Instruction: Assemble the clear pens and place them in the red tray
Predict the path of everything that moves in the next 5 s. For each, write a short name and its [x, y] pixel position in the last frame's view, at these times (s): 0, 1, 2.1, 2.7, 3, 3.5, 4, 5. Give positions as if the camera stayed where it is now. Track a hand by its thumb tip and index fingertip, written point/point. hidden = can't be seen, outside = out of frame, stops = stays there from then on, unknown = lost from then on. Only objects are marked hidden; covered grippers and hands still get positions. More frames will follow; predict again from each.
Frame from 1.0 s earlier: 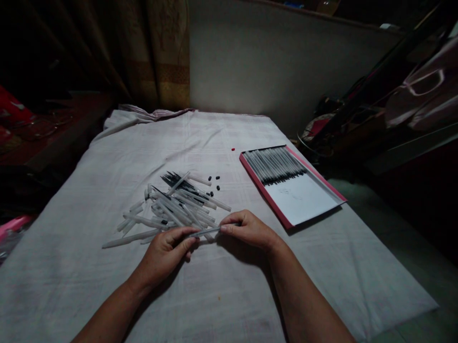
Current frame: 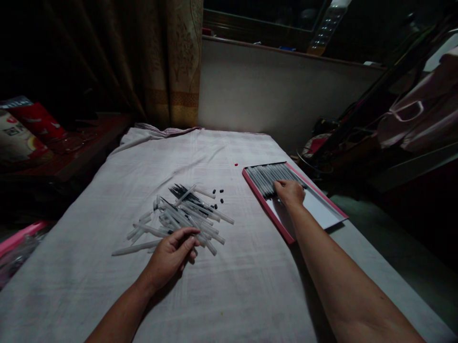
clear pen barrel: [223, 216] [221, 218] [173, 213] [171, 214] [172, 216] [183, 218] stops
black ink refill: hidden hidden hidden hidden [197, 199] [220, 196] [202, 205] hidden
left hand: [200, 237]/[198, 232] [196, 237]/[196, 237] [174, 228]/[178, 221] [173, 225]/[176, 219] [174, 226]/[177, 219] [176, 227]/[181, 219] [177, 228]/[182, 220] [180, 229]/[182, 221]
right hand: [276, 182]/[276, 181] [232, 221]/[230, 221] [205, 202]/[201, 205] [200, 205]/[201, 201] [209, 205]/[208, 204] [235, 176]/[235, 181] [215, 185]/[216, 191] [218, 210]/[214, 207]

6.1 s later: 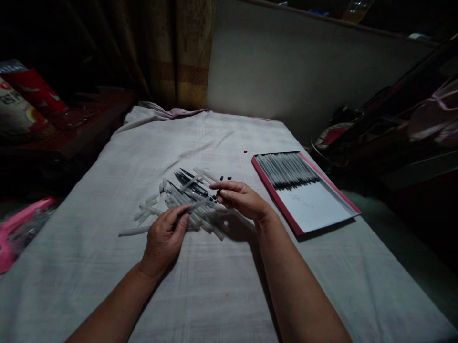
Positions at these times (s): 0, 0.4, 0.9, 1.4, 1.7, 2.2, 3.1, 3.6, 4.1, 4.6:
clear pen barrel: [195, 205] [196, 204] [196, 204] [197, 205] [197, 205] [198, 205] [198, 206] [198, 206] [198, 205] [215, 223]
small black end cap: [218, 192] [212, 195] [209, 196] [210, 198] [211, 199] hidden hidden hidden hidden hidden
left hand: [188, 216]/[191, 207] [188, 215]/[191, 207] [187, 215]/[192, 208] [189, 216]/[193, 208] [188, 216]/[193, 208] [189, 216]/[193, 208] [189, 216]/[193, 208] [189, 217]/[194, 208] [189, 217]/[194, 209] [206, 236]/[213, 226]
right hand: [218, 195]/[212, 191] [211, 196]/[212, 193] [210, 199]/[207, 196] [209, 197]/[213, 206] [211, 201]/[209, 200] [211, 199]/[212, 203] [212, 200]/[210, 203] [211, 200]/[212, 205] [210, 197]/[213, 208] [219, 224]/[213, 221]

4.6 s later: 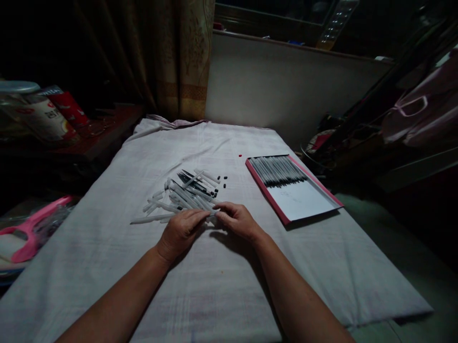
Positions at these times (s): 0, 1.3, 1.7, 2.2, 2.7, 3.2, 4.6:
clear pen barrel: [213, 212] [238, 194] [238, 194] [234, 194] [227, 197] [212, 208] [207, 209]
left hand: [204, 222]/[211, 214] [174, 214]/[174, 195] [189, 202]/[190, 199] [191, 200]/[194, 198] [192, 196]/[197, 196] [196, 209]/[202, 206] [196, 202]/[198, 207]
right hand: [216, 212]/[211, 212] [245, 193]/[243, 199] [245, 193]/[243, 199] [242, 193]/[240, 199] [236, 199]/[232, 199] [226, 207]/[221, 210] [220, 214]/[215, 218]

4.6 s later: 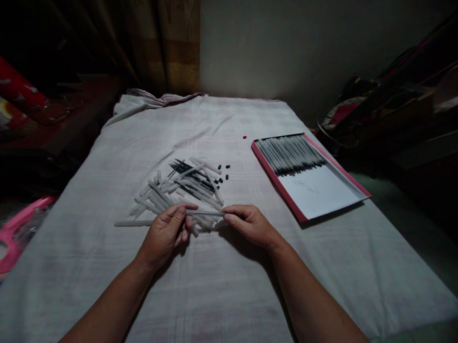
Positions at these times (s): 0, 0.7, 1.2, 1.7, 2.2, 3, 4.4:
clear pen barrel: [206, 212] [214, 202] [305, 153] [295, 153] hidden hidden hidden
clear pen barrel: hidden hidden hidden hidden hidden [195, 206] [179, 202]
left hand: [190, 209]/[195, 209] [181, 201]/[186, 193] [173, 201]/[178, 191] [173, 201]/[176, 192] [171, 199]/[176, 191] [187, 215]/[190, 202] [180, 209]/[184, 194]
right hand: [223, 218]/[216, 220] [228, 207]/[223, 211] [304, 153]/[301, 155] [295, 154]/[295, 153] [226, 177]/[225, 179] [208, 210]/[204, 211] [212, 186]/[211, 188]

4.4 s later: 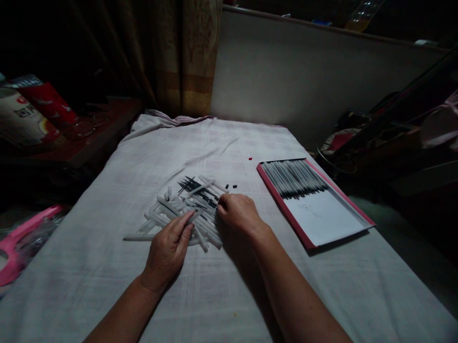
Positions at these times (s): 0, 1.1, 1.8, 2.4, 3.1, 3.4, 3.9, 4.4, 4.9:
black ink refill: [210, 198] [222, 200] hidden hidden hidden hidden hidden hidden hidden
small black end cap: hidden [235, 197] [230, 198] [211, 207] [206, 208] [206, 209] hidden hidden hidden
right hand: [221, 205]/[219, 207] [240, 179]/[241, 186] [230, 200]/[226, 198] [213, 211]/[206, 208] [210, 212]/[201, 210] [208, 214]/[200, 213] [206, 212]/[207, 216] [209, 215]/[207, 216] [209, 215]/[208, 215]

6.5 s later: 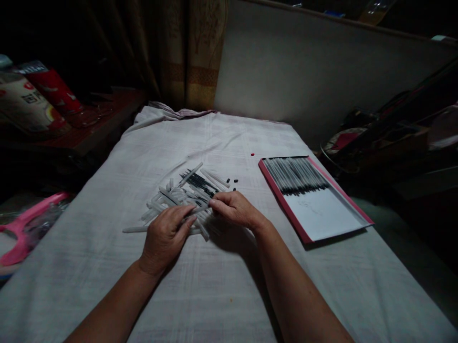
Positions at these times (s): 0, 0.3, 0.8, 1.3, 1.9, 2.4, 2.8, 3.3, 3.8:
clear pen barrel: [198, 210] [202, 205] [205, 204] [217, 223] [225, 207] [218, 221] [215, 227] stops
left hand: [194, 218]/[195, 206] [189, 214]/[188, 212] [188, 213]/[188, 209] [208, 224]/[208, 219] [193, 195]/[192, 192] [206, 222]/[200, 215] [207, 229]/[202, 224] stops
right hand: [210, 202]/[217, 215] [216, 196]/[221, 208] [219, 195]/[224, 209] [225, 226]/[220, 221] [237, 217]/[229, 213] [231, 227]/[224, 224] [229, 231]/[222, 228] [223, 233]/[216, 232] [223, 233]/[217, 238]

